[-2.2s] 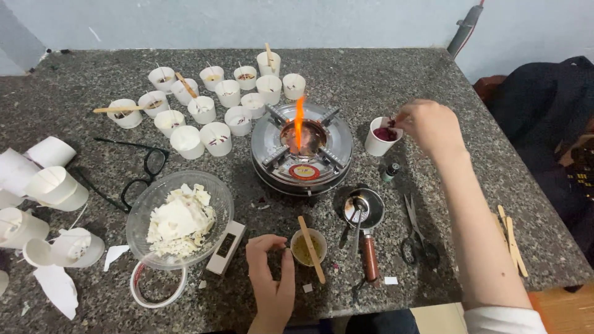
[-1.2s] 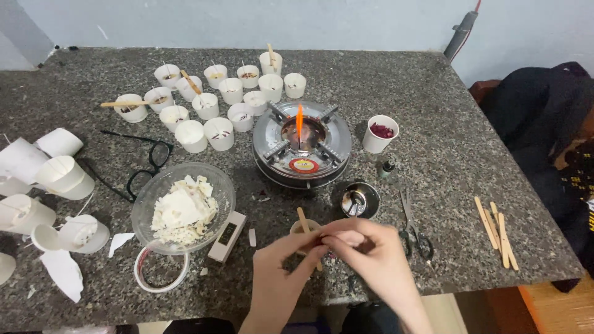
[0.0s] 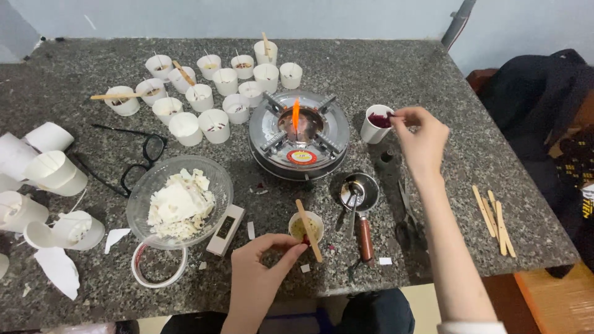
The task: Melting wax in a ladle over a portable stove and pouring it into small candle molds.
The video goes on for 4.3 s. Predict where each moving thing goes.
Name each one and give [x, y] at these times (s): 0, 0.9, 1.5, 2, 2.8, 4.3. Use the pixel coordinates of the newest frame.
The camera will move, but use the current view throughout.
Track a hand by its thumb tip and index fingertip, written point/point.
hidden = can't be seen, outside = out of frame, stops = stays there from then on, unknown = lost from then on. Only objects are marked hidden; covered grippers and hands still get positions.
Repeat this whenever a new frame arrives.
black-handled scissors: [409, 219] [413, 224] [418, 225] [339, 297] [305, 283] [306, 286]
dark red dried petal: [305, 241] [292, 234] [295, 236] [296, 235] stops
left hand: [300, 245]/[300, 245] [285, 234]/[287, 238] [290, 236]/[292, 239] [290, 234]/[293, 238] [294, 238]/[296, 243] [294, 237]/[296, 240]
right hand: [396, 117]/[394, 116] [411, 249]/[430, 245] [423, 245]/[437, 244] [329, 329]/[340, 327] [295, 300]/[317, 317] [291, 296]/[322, 312]

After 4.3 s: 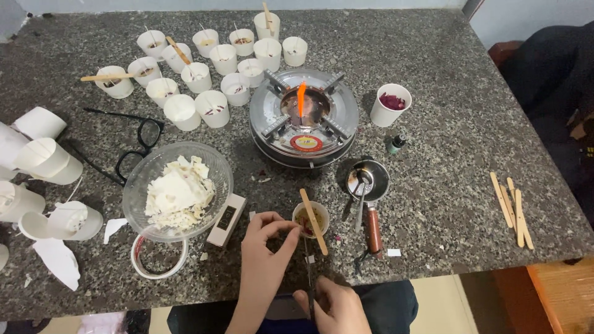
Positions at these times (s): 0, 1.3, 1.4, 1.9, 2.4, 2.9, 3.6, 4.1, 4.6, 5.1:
black-handled scissors: [310, 276] [311, 276] [311, 276] [312, 277] [311, 274] [330, 281] [452, 223] [428, 210] stops
paper cup of yellow melted wax: [310, 220] [310, 220] [310, 220] [310, 220] [310, 220] [310, 220] [309, 220] [308, 219] [226, 166] [121, 87]
wooden craft stick: [314, 222] [314, 222] [314, 222] [314, 222] [314, 222] [314, 222] [313, 221] [311, 220] [226, 165] [117, 84]
left hand: [297, 228]/[299, 231] [299, 228]/[299, 229] [300, 228]/[298, 229] [300, 228]/[299, 227] [299, 227]/[297, 228] [300, 219]/[298, 217] [322, 241]/[296, 202] [324, 235]/[297, 203] [233, 193]/[216, 154] [140, 100]/[104, 77]
right hand: [295, 286]/[326, 302] [298, 289]/[331, 305] [299, 286]/[331, 303] [297, 284]/[321, 312] [299, 285]/[332, 303] [317, 290]/[321, 313] [437, 233]/[454, 249] [432, 226]/[444, 228] [438, 227]/[446, 225] [441, 236]/[447, 233]

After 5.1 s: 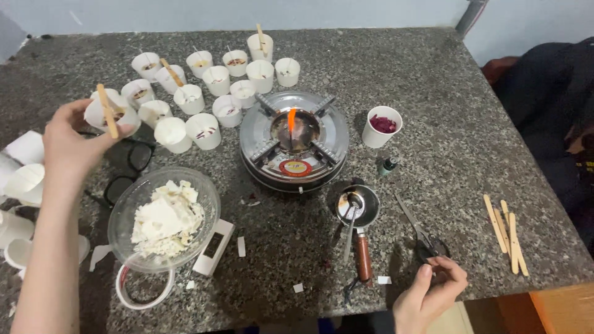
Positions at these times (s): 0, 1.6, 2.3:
paper cup of yellow melted wax: [111, 113] [125, 122] [125, 122]
wooden craft stick: [108, 111] [115, 121] [115, 121]
empty paper cup with wick: [26, 182] [28, 182] [246, 228]
left hand: [130, 127]/[95, 104] [36, 189]/[31, 191] [221, 239]/[226, 230]

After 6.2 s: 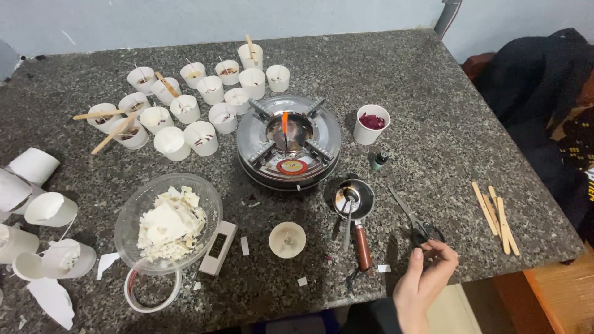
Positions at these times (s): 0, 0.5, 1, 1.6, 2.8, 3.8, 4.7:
empty paper cup with wick: [287, 240] [287, 240] [287, 240] [291, 246] [275, 253] stops
steel ladle with wooden handle: [354, 205] [354, 205] [366, 196] [296, 127] [289, 134] stops
metal spoon: [349, 215] [349, 215] [368, 211] [299, 141] [294, 145] [323, 117] [247, 190]
right hand: [422, 252]/[431, 244] [367, 251]/[377, 245] [373, 241]/[381, 263] [309, 164]/[322, 176] [307, 173]/[322, 181] [358, 130]/[346, 111] [189, 266]/[178, 261]

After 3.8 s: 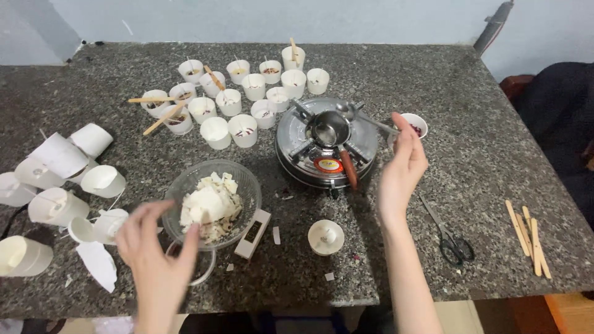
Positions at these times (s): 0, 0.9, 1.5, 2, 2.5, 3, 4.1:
metal spoon: [368, 119] [289, 180] [236, 222] [247, 207] [238, 217] [232, 218] [257, 189]
left hand: [201, 225]/[173, 202] [216, 250]/[187, 196] [199, 244]/[194, 224] [210, 249]/[198, 228] [210, 249]/[189, 242] [217, 254]/[198, 240] [194, 237]/[191, 237]
right hand: [404, 133]/[392, 115] [230, 244]/[222, 238] [246, 225]/[238, 216] [260, 203]/[258, 198] [256, 201]/[246, 211] [252, 198]/[241, 213] [284, 174]/[269, 182]

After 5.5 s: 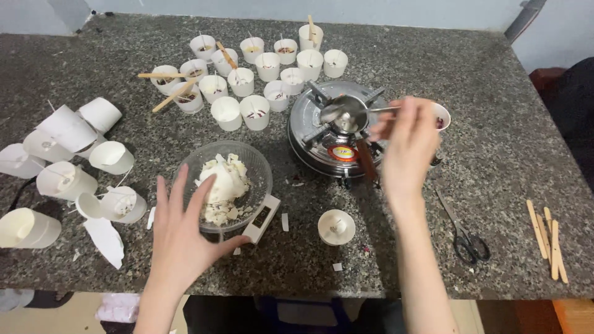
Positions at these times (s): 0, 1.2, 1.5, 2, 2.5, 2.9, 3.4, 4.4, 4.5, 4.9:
metal spoon: [357, 111] [243, 197] [239, 201] [243, 194] [246, 188] [253, 191] [259, 164] [373, 110] [375, 114] [378, 116]
left hand: [248, 239]/[211, 175] [234, 230]/[223, 177] [236, 229]/[223, 177] [234, 228]/[223, 177] [237, 230]/[222, 175] [238, 228]/[222, 176] [238, 229]/[222, 175] [396, 180]/[365, 167] [401, 181]/[365, 159] [366, 163]/[344, 154]
right hand: [407, 103]/[388, 106] [256, 197]/[249, 188] [252, 205]/[246, 197] [246, 198]/[243, 191] [256, 161]/[256, 177] [265, 158]/[260, 180] [278, 134]/[271, 147] [393, 107]/[382, 107] [398, 110]/[388, 111] [405, 113]/[393, 113]

